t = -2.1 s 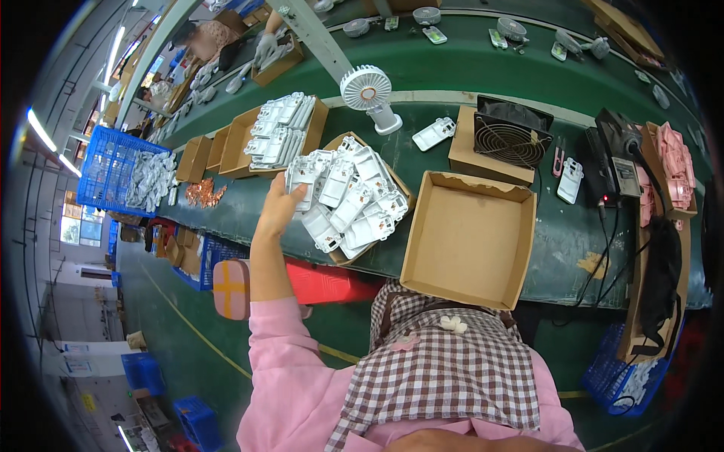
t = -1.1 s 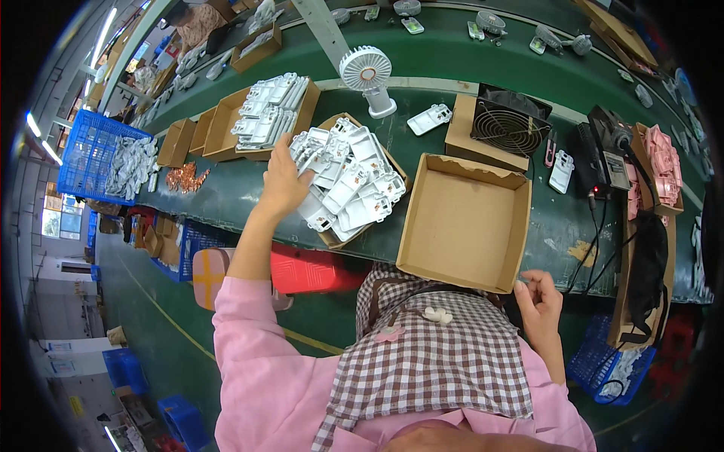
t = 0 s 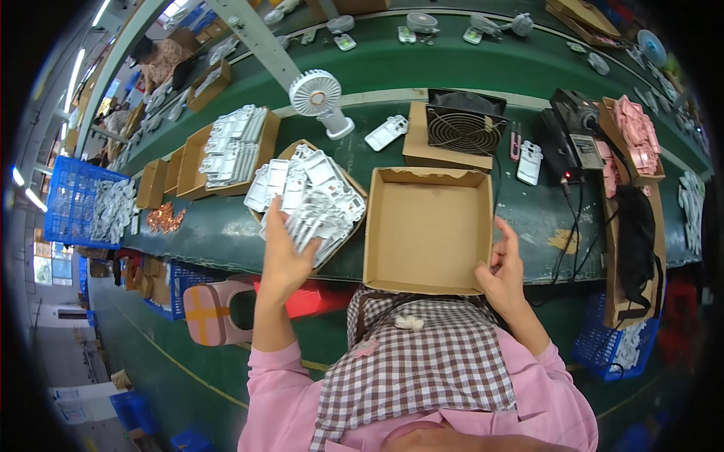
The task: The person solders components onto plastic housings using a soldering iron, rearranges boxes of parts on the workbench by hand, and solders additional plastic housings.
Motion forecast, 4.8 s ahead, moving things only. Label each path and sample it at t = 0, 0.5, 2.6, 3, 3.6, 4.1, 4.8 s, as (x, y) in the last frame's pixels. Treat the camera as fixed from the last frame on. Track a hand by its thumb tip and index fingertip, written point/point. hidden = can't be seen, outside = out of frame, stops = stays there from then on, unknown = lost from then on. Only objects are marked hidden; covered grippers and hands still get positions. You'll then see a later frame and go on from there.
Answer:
black-handled soldering iron: (604, 137) (604, 137) (496, 238) (496, 235) (498, 234) (496, 235) (494, 245)
shallow square cardboard tray: (430, 231) (443, 250) stops
stack of white plastic housings: (313, 221) (321, 222) (406, 189) (407, 189) (409, 188) (410, 189) (404, 188)
left hand: (315, 241)/(279, 200) (303, 235)/(329, 192) (425, 205)/(399, 177) unknown
right hand: (483, 265)/(499, 220) (515, 254)/(538, 224) (481, 222)/(490, 227) (480, 220)/(489, 226) (483, 220)/(491, 225) (484, 218)/(491, 226) (476, 232)/(485, 232)

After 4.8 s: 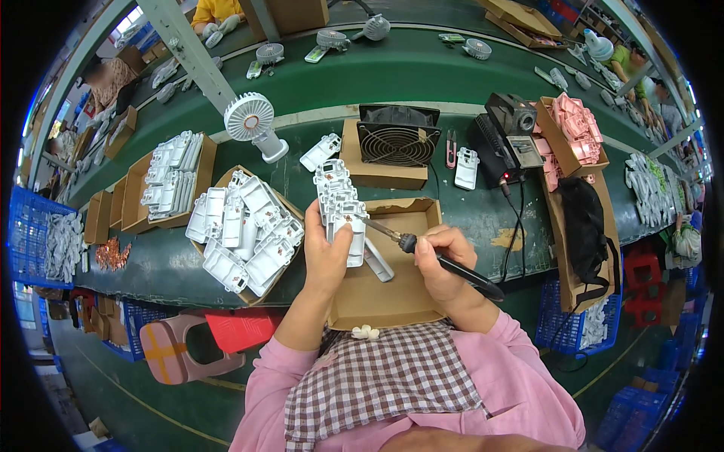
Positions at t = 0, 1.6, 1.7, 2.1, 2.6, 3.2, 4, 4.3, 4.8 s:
left hand: (347, 227)/(331, 199) (352, 229)/(335, 199) (352, 230)/(337, 201) (352, 230)/(333, 198) (348, 221)/(331, 199) (350, 221)/(332, 199) (352, 223)/(335, 201) (355, 225)/(339, 203) (359, 228)/(351, 205)

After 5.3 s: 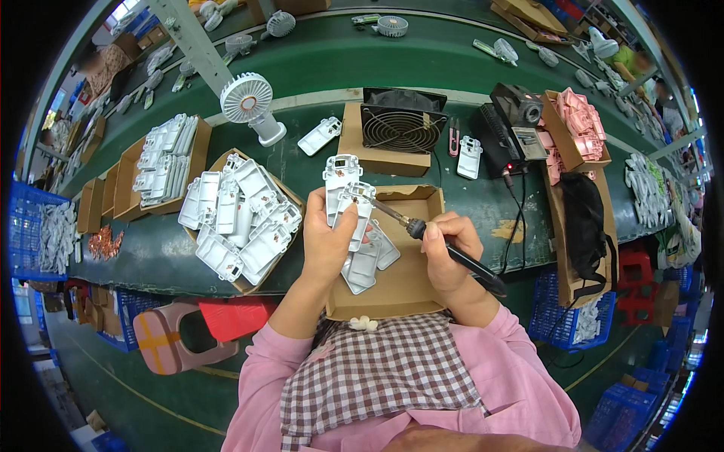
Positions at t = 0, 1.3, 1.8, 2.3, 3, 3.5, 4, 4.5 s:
stack of white plastic housings: (346, 194) (350, 196) (351, 196) (353, 203) (355, 209) stops
left hand: (354, 205)/(345, 193) (359, 211)/(354, 198) (359, 211)/(358, 199) (349, 200)/(357, 194) (355, 204)/(363, 201) (355, 207)/(363, 205) stops

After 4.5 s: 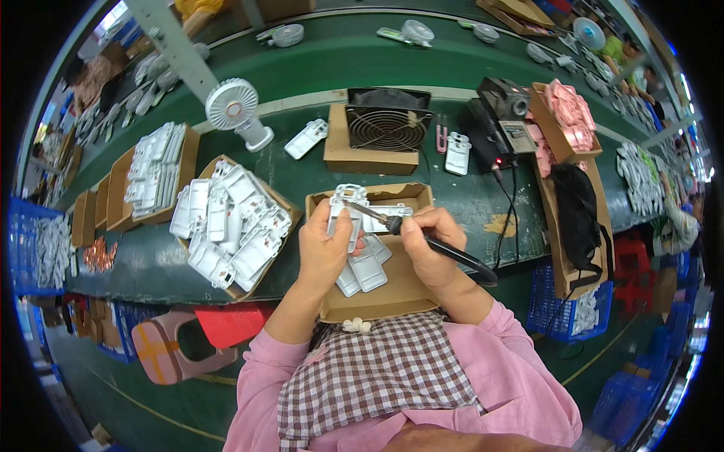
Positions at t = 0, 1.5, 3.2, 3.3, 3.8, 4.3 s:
black-handled soldering iron: (423, 237) (304, 238) (317, 283) stops
pink thread snips: (441, 136) (444, 133) (399, 234) stops
stack of white plastic housings: (347, 212) (349, 248) stops
left hand: (346, 210)/(354, 207) (301, 240)/(316, 227) (321, 284)/(331, 270) stops
right hand: (402, 226)/(411, 227) (427, 143)/(433, 135) (388, 236)/(387, 220) stops

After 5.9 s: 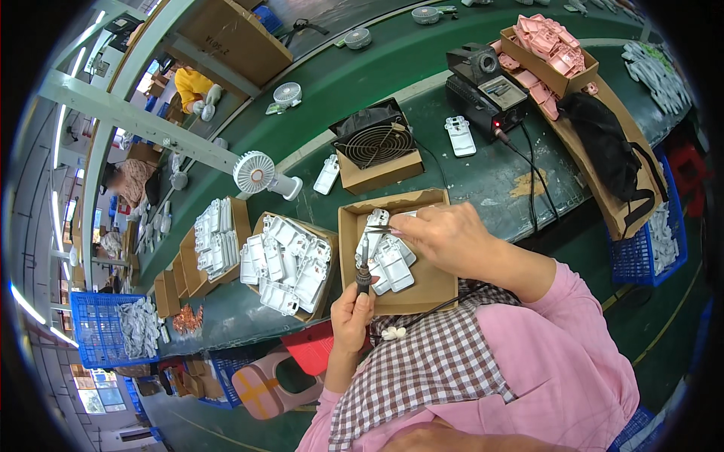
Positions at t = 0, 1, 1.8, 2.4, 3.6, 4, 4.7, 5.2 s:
black-handled soldering iron: hidden (363, 293) (361, 290) (341, 293) (451, 241) (467, 210) (438, 215) (437, 211)
pink thread snips: (388, 229) (389, 230) (405, 205) (436, 142) (429, 139) stops
right hand: (405, 236)/(400, 223) (408, 236)/(404, 223) (417, 214)/(417, 203) (440, 145)/(443, 141) (452, 273)/(462, 198) (496, 205)/(464, 192) (424, 211)/(430, 207) (425, 205)/(431, 204)

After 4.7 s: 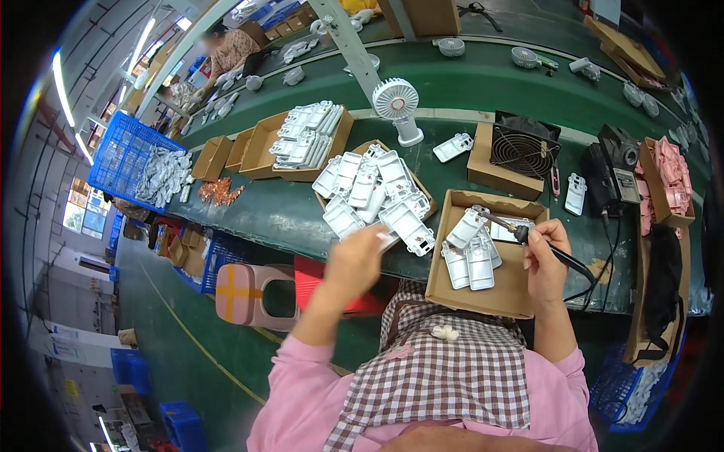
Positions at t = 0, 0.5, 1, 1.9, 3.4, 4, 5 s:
stack of white plastic housings: (402, 228) (403, 213) (393, 206) (343, 227) (341, 225) (370, 187) (338, 251)
left hand: (386, 245)/(388, 232) (415, 249)/(433, 236) (389, 210)/(379, 208) (324, 231)/(343, 219) (321, 226)/(341, 213) (380, 199)/(353, 185) (331, 274)/(346, 233)

